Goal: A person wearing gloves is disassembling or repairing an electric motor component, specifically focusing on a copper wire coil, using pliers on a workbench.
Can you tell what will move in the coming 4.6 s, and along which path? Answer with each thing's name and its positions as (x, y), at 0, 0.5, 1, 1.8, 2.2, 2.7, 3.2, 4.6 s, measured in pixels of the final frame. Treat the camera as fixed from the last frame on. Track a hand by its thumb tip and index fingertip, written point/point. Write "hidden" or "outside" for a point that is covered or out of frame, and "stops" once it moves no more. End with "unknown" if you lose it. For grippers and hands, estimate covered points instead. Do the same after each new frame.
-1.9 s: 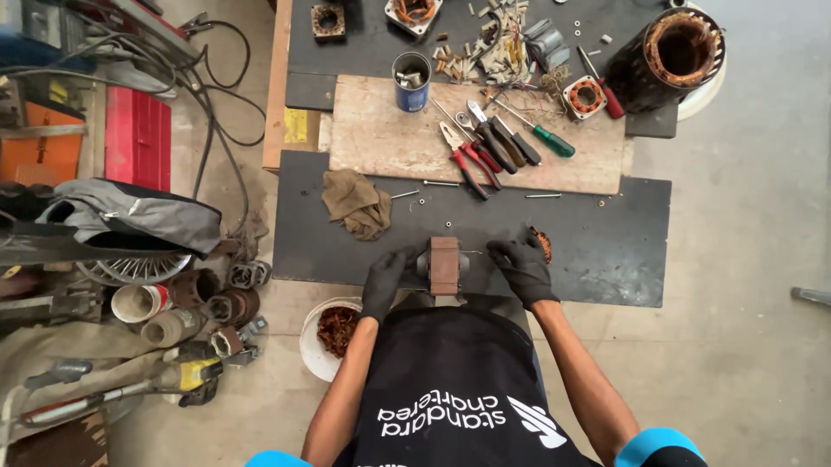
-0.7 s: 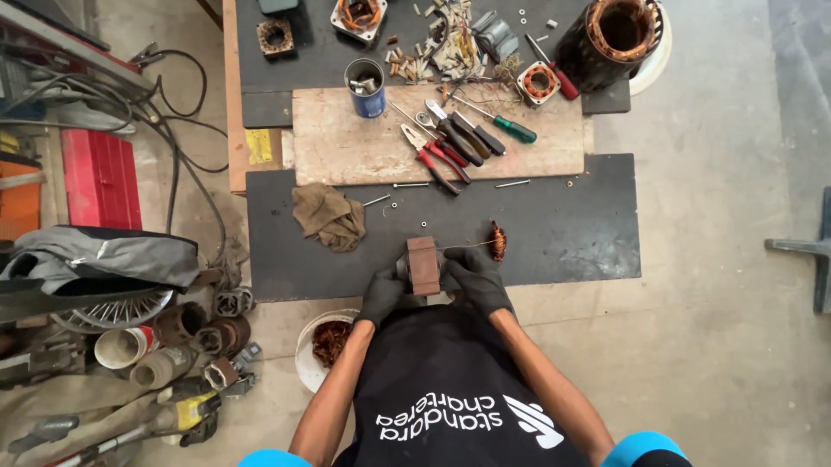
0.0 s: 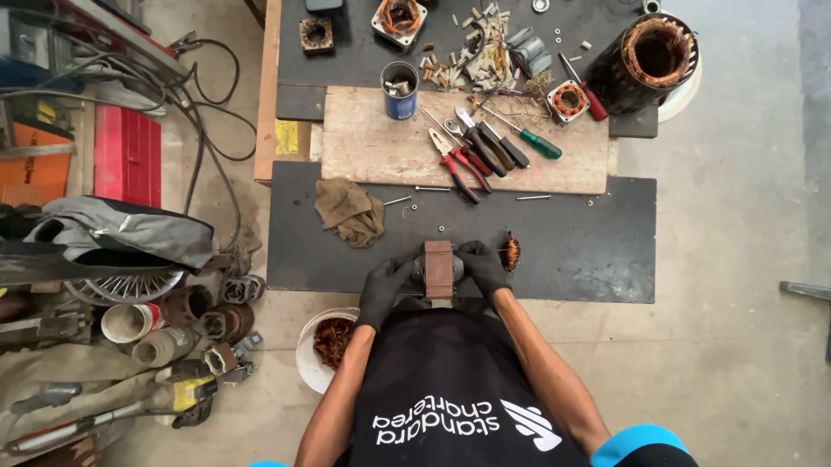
left hand: (411, 258)/(412, 255) (411, 267)/(408, 270) (424, 282)/(423, 278) (420, 264)/(415, 260) (422, 286)/(424, 280) (410, 261)/(408, 256) (418, 273)/(415, 268) (421, 281)/(423, 275)
right hand: (456, 247)/(461, 246) (455, 251)/(455, 249) (465, 263)/(469, 259) (452, 247)/(451, 245) (463, 271)/(470, 263) (454, 257)/(457, 254) (466, 259)/(464, 256) (465, 267)/(470, 259)

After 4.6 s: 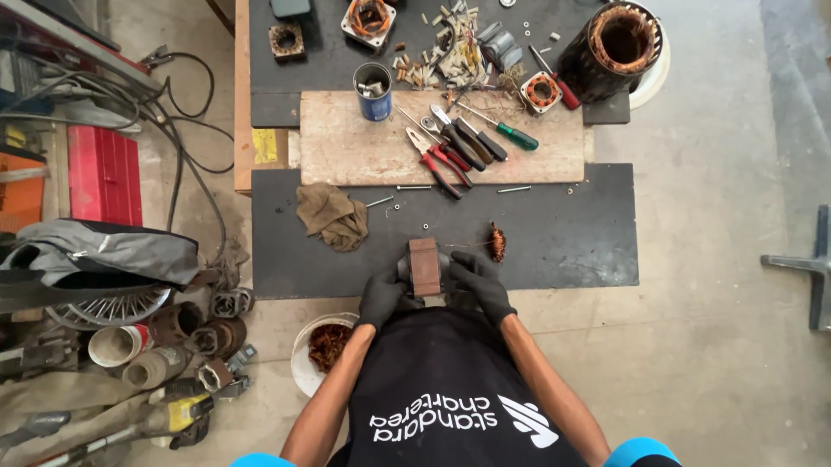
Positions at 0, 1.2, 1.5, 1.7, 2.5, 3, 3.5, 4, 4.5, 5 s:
left hand: (407, 282)/(409, 276) (396, 274)/(396, 272) (401, 284)/(404, 279) (402, 292)/(408, 284) (399, 273)/(397, 270) (406, 288)/(410, 284) (404, 258)/(404, 253) (398, 275)/(396, 272) stops
right hand: (449, 264)/(453, 256) (442, 258)/(442, 252) (450, 265)/(455, 261) (447, 261)/(452, 257) (445, 254)/(444, 250) (447, 261)/(452, 256) (437, 253)/(438, 247) (451, 253)/(449, 248) (442, 282)/(442, 275) (442, 273)/(439, 265)

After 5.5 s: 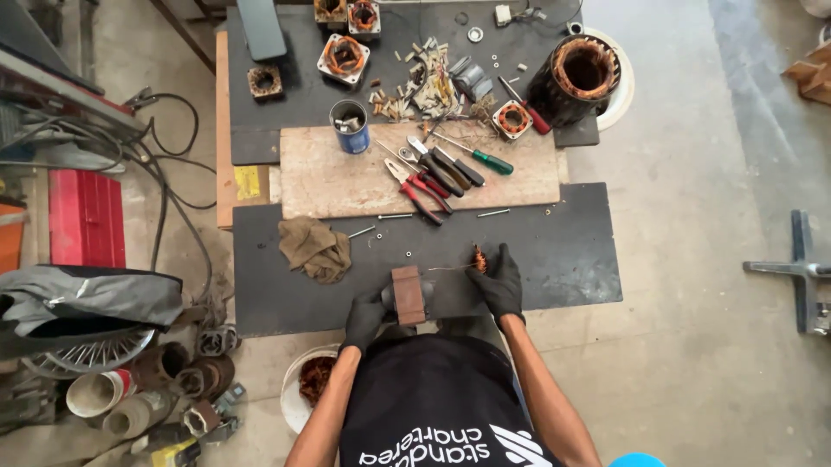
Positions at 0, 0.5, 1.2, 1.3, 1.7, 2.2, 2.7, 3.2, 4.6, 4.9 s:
copper wire coil bundle: (479, 262) (609, 244) (549, 247) stops
left hand: (391, 292)/(392, 287) (396, 296)/(403, 287) (389, 305)/(397, 299) (387, 306)/(393, 298) (395, 298)/(397, 305) (388, 313)/(395, 310) (395, 313)/(401, 305) (372, 284)/(367, 271) (427, 274)/(421, 254) (427, 274)/(422, 254)
right hand: (468, 268)/(502, 243) (607, 242)/(613, 239) (505, 269)/(521, 258) (465, 295)/(469, 291) (424, 306)/(426, 308) (484, 279)/(483, 283) (538, 256)/(535, 256) (536, 265)/(539, 250) (438, 298)/(442, 297) (438, 304)/(436, 298)

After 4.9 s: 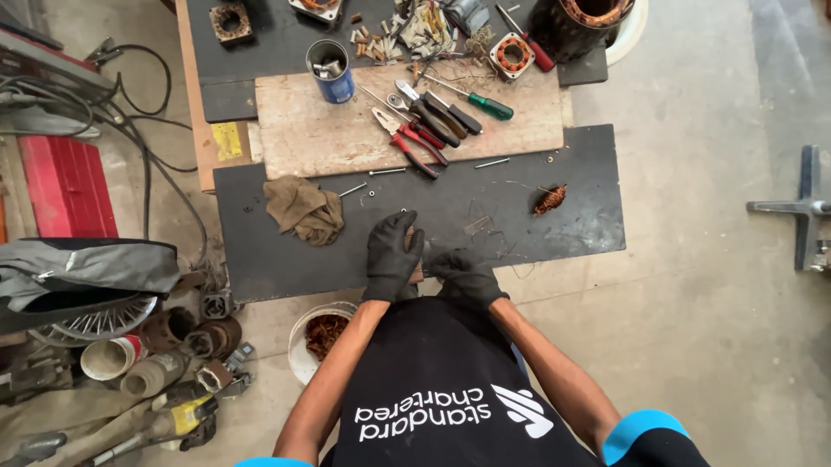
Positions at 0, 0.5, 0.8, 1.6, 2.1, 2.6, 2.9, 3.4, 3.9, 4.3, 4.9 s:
black-handled cutting pliers: (430, 113) (430, 113) (430, 113) (430, 113) (430, 113) (418, 111) (477, 124) (538, 254) (462, 295) (455, 291) (456, 290)
left hand: (421, 231)/(415, 211) (420, 231)/(414, 211) (419, 231)/(411, 213) (418, 240)/(411, 216) (419, 240)/(407, 216) (418, 238)/(409, 218) (418, 237)/(418, 211) (444, 253)/(438, 250) (448, 247)/(443, 246) (449, 246)/(443, 246) (452, 237)/(444, 237)
right hand: (434, 261)/(432, 255) (430, 264)/(433, 262) (431, 271)/(439, 277) (433, 256)/(439, 258) (436, 244)/(447, 234) (419, 130)/(429, 118) (484, 145)/(492, 155) (545, 276)/(546, 275) (463, 319)/(463, 293) (453, 311)/(451, 289) (452, 302)/(455, 294)

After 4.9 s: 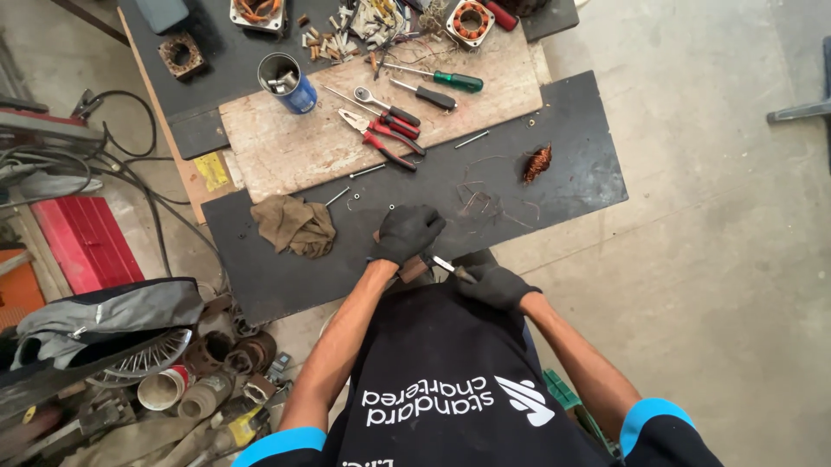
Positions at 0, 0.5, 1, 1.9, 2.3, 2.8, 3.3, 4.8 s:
copper wire coil bundle: (536, 163) (536, 163) (538, 160) (532, 176) (551, 218) (599, 203) (719, 212) (683, 220)
black-handled cutting pliers: (457, 272) (430, 217) stops
left hand: (442, 221)/(435, 222) (410, 179)/(409, 178) (205, 308)/(184, 340) (519, 213)/(504, 200) (546, 237)/(541, 244) (623, 229)/(628, 236) (720, 229)/(675, 182) (706, 226)/(672, 198)
right hand: (454, 287)/(457, 277) (431, 248)/(425, 219) (524, 167)/(538, 179) (534, 195)/(545, 184) (556, 252)/(559, 239) (617, 210)/(604, 212) (723, 206)/(736, 227) (676, 218)/(679, 259)

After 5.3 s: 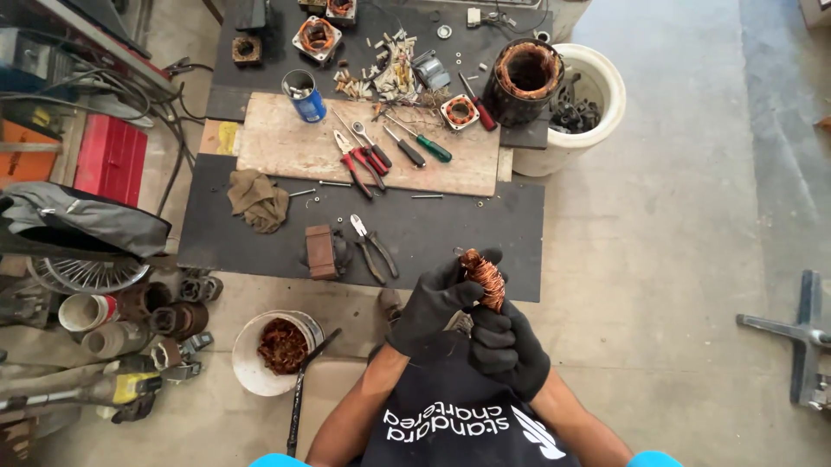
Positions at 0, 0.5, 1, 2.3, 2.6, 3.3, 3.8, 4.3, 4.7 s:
copper wire coil bundle: (483, 279) (485, 281) (486, 277) (518, 245) (489, 322) (518, 236) (540, 217) (512, 262) (514, 276)
left hand: (482, 289)/(491, 254) (509, 306)/(507, 277) (499, 293)/(487, 277) (469, 284)/(481, 303) (464, 280)/(478, 276) (488, 284)/(492, 278) (478, 292)/(499, 285) (478, 290)/(490, 287) (480, 290)/(482, 287)
right hand: (495, 295)/(507, 325) (502, 304)/(489, 321) (496, 305)/(487, 301) (533, 283)/(535, 265) (530, 332)/(521, 324) (541, 275)/(542, 264) (551, 263)/(557, 256) (536, 292)/(543, 282) (535, 295)/(552, 299)

